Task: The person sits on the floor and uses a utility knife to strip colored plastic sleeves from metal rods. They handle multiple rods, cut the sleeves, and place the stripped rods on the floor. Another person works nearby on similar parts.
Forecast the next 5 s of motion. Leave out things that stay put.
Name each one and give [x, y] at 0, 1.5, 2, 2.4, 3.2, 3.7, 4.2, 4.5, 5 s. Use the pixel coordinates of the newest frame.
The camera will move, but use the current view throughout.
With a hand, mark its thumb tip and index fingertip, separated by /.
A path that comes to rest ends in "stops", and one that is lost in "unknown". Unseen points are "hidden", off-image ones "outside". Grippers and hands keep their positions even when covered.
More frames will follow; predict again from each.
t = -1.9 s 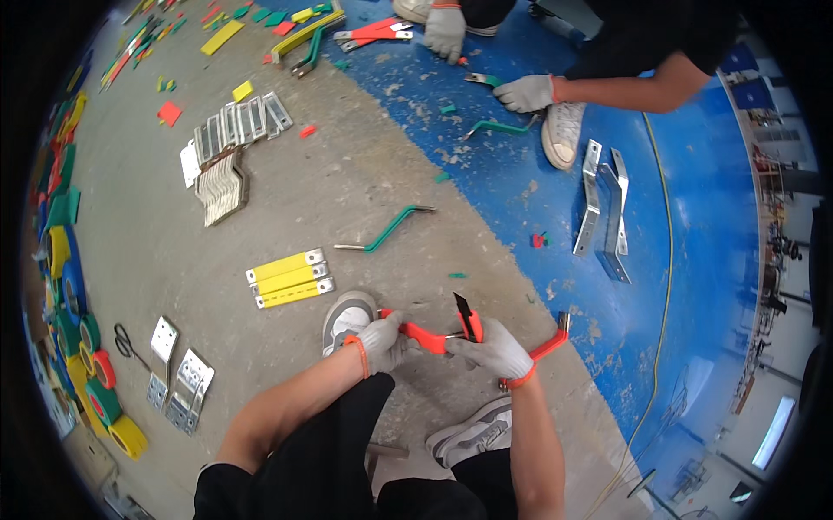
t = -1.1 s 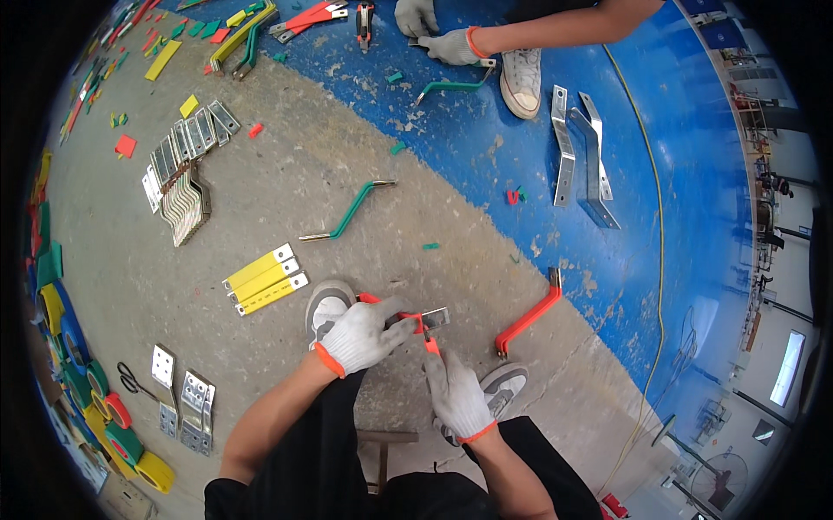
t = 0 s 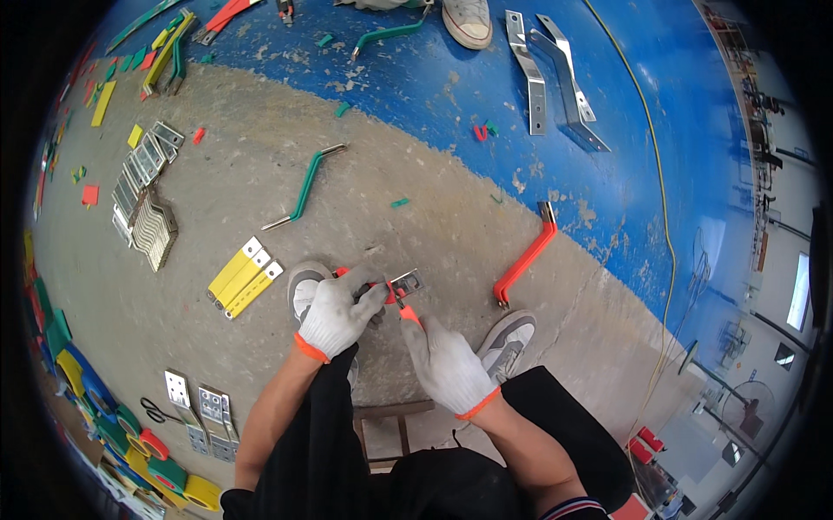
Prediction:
orange utility knife: [409, 315] [418, 317] [418, 321] [427, 312] [447, 312] [436, 279] [431, 268] [437, 280] [433, 266]
left hand: [381, 288]/[380, 286] [385, 296]/[375, 286] [388, 297]/[378, 284] [389, 294]/[380, 282] [379, 268]/[376, 260] stops
right hand: [409, 338]/[417, 333] [418, 336]/[430, 335] [415, 338]/[424, 337] [434, 333]/[450, 329] [449, 326]/[457, 331] [410, 289]/[422, 289] [403, 284]/[399, 292] [411, 295]/[401, 303] [405, 286]/[400, 292]

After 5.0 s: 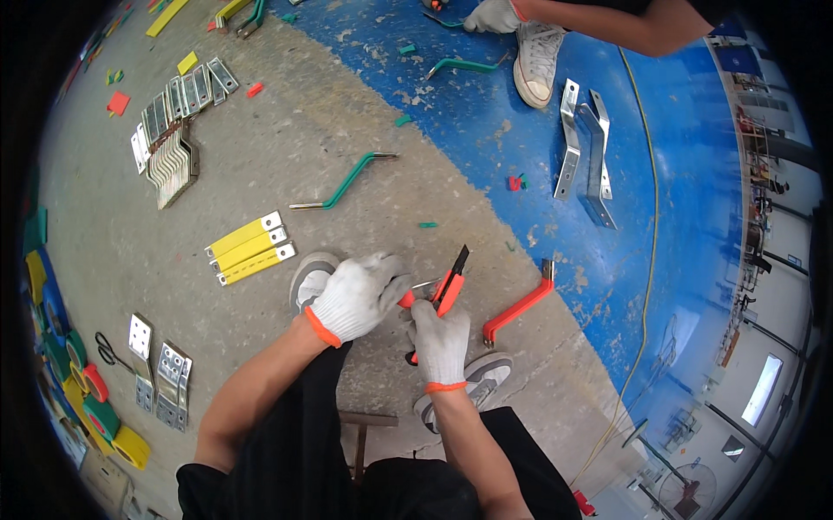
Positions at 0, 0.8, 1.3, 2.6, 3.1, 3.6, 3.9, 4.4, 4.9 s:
orange utility knife: [449, 291] [417, 319] [420, 303] [442, 302] [444, 311] [416, 282] [395, 253] [408, 262] [505, 287]
bent metal bar with red sleeve: [383, 294] [374, 287] [374, 289] [381, 252] [388, 261] [381, 271] [367, 290] [362, 295] [353, 296]
left hand: [402, 282]/[397, 276] [393, 299]/[401, 280] [401, 301]/[399, 285] [394, 254]/[393, 234] [409, 275]/[393, 251] [387, 284]/[394, 278] [367, 268]/[377, 293] [363, 278]/[380, 308] [363, 294]/[367, 298]
right hand: [419, 303]/[412, 307] [415, 322]/[420, 297] [420, 319]/[431, 297] [432, 313]/[439, 304] [430, 322]/[442, 308] [400, 296]/[424, 289] [388, 267]/[418, 266] [411, 283]/[431, 269] [494, 290]/[509, 289]

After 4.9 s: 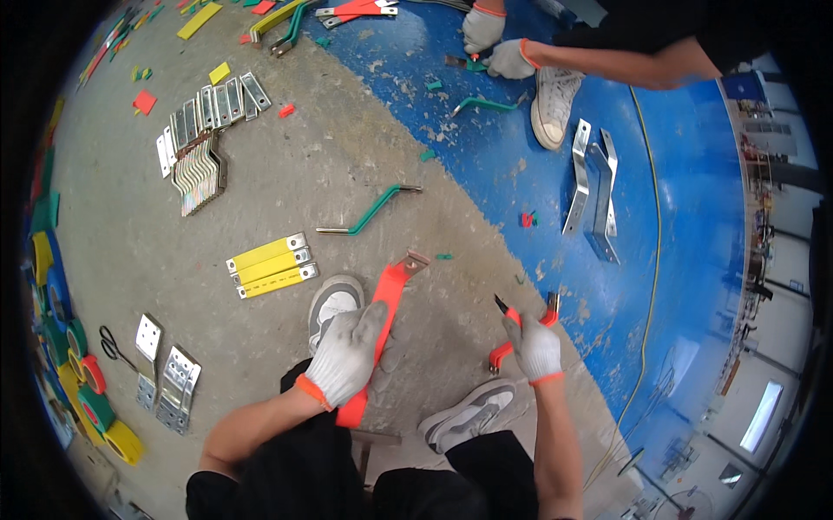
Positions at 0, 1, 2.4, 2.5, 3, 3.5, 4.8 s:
orange utility knife: [514, 317] [470, 315] [563, 282] [612, 260] [548, 316] [541, 300] [649, 423]
bent metal bar with red sleeve: [381, 318] [425, 311] [463, 327] [458, 344] [450, 355] [456, 326] [365, 258]
left hand: [392, 318]/[392, 321] [426, 324]/[420, 320] [473, 346]/[478, 327] [467, 355]/[474, 335] [459, 371]/[456, 351] [447, 339]/[445, 319] [359, 278]/[360, 251]
right hand: [504, 320]/[517, 319] [462, 307]/[469, 287] [546, 269]/[549, 270] [578, 253]/[582, 248] [516, 320]/[515, 299] [509, 300]/[509, 304] [639, 413]/[627, 417]

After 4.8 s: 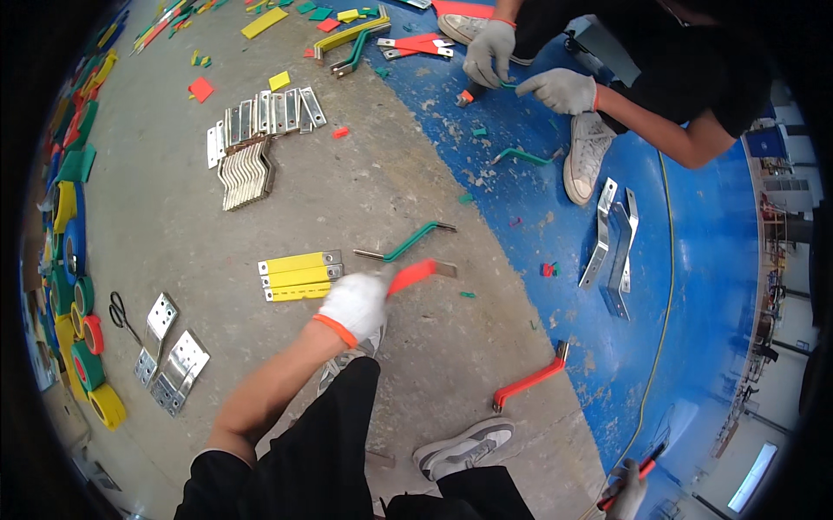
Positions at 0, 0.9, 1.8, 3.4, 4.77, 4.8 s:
orange utility knife: [640, 472] [608, 487] [583, 479] [558, 466] [572, 430] [575, 433]
bent metal bar with red sleeve: [394, 282] [317, 281] [412, 226] [469, 302] [504, 293] [504, 293]
bent metal bar with red sleeve: [530, 380] [530, 380] [530, 380] [530, 380] [539, 397] [538, 400]
left hand: [386, 301]/[390, 275] [305, 303]/[304, 276] [395, 257]/[383, 238] [446, 334]/[438, 327] [439, 340]/[455, 326] [438, 345]/[456, 328]
right hand: [632, 461]/[620, 465] [597, 480]/[592, 482] [573, 475]/[572, 475] [549, 464]/[549, 465] [551, 419]/[546, 423] [554, 425]/[549, 428]

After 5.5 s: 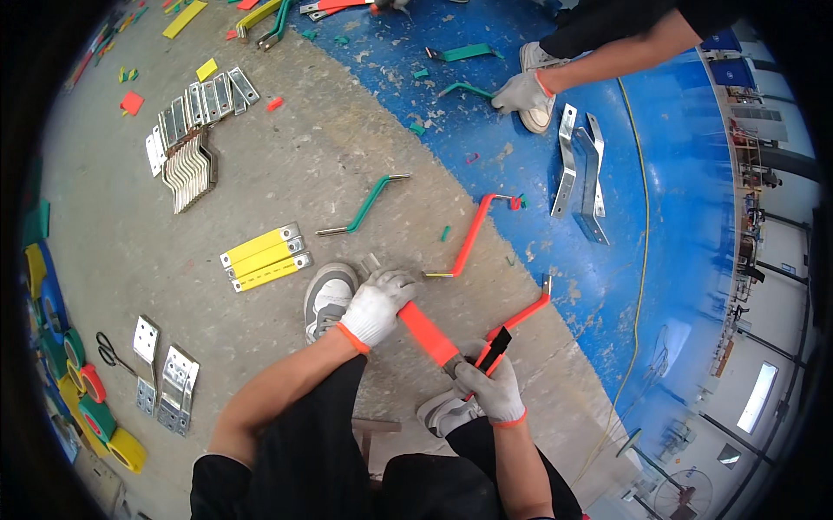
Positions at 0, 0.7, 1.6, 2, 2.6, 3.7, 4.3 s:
orange utility knife: [488, 359] [481, 355] [473, 352] [469, 335] [454, 314] [423, 333] [424, 338]
bent metal bar with red sleeve: [423, 330] [421, 314] [413, 315] [400, 320] [395, 309] stops
left hand: [402, 305]/[415, 290] [414, 313]/[419, 300] [406, 319]/[409, 307] [397, 317]/[397, 308] [405, 329]/[398, 310] [406, 311]/[402, 313] [405, 316]/[402, 319]
right hand: [459, 369]/[452, 356] [454, 361]/[450, 353] [446, 360]/[442, 355] [447, 344]/[442, 339] [439, 317]/[441, 308] [423, 348]/[420, 342] [421, 350]/[422, 354]

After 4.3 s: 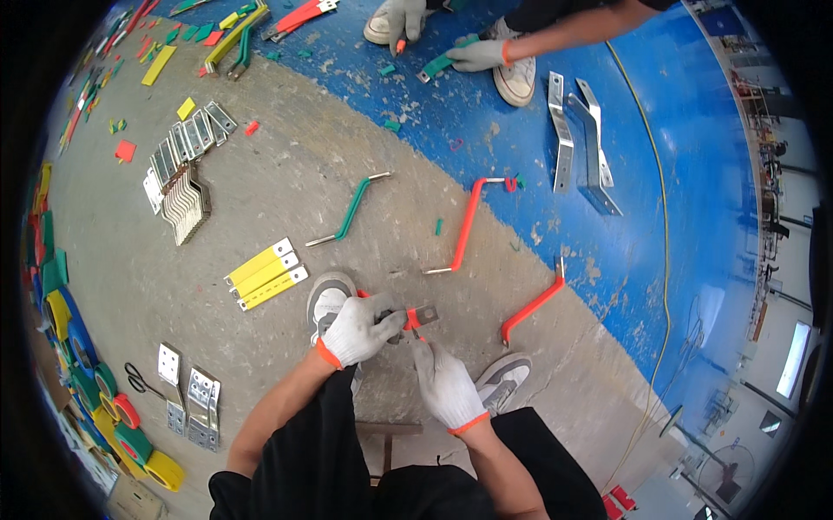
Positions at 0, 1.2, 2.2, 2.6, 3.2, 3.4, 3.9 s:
orange utility knife: [420, 339] [420, 350] [464, 272] [444, 261] [437, 275] [499, 277] [456, 278]
bent metal bar with red sleeve: [387, 309] [381, 309] [427, 272] [406, 297] [385, 319] [373, 303] [370, 325]
left hand: [397, 318]/[396, 322] [395, 319]/[389, 320] [437, 275]/[419, 267] [419, 283]/[410, 282] [394, 311]/[395, 294] [383, 316]/[379, 288] [389, 318]/[394, 314]
right hand: [417, 352]/[421, 356] [419, 357]/[423, 361] [451, 282]/[464, 272] [431, 274]/[456, 267] [441, 286]/[461, 278] [487, 284]/[502, 282] [447, 295]/[474, 284]

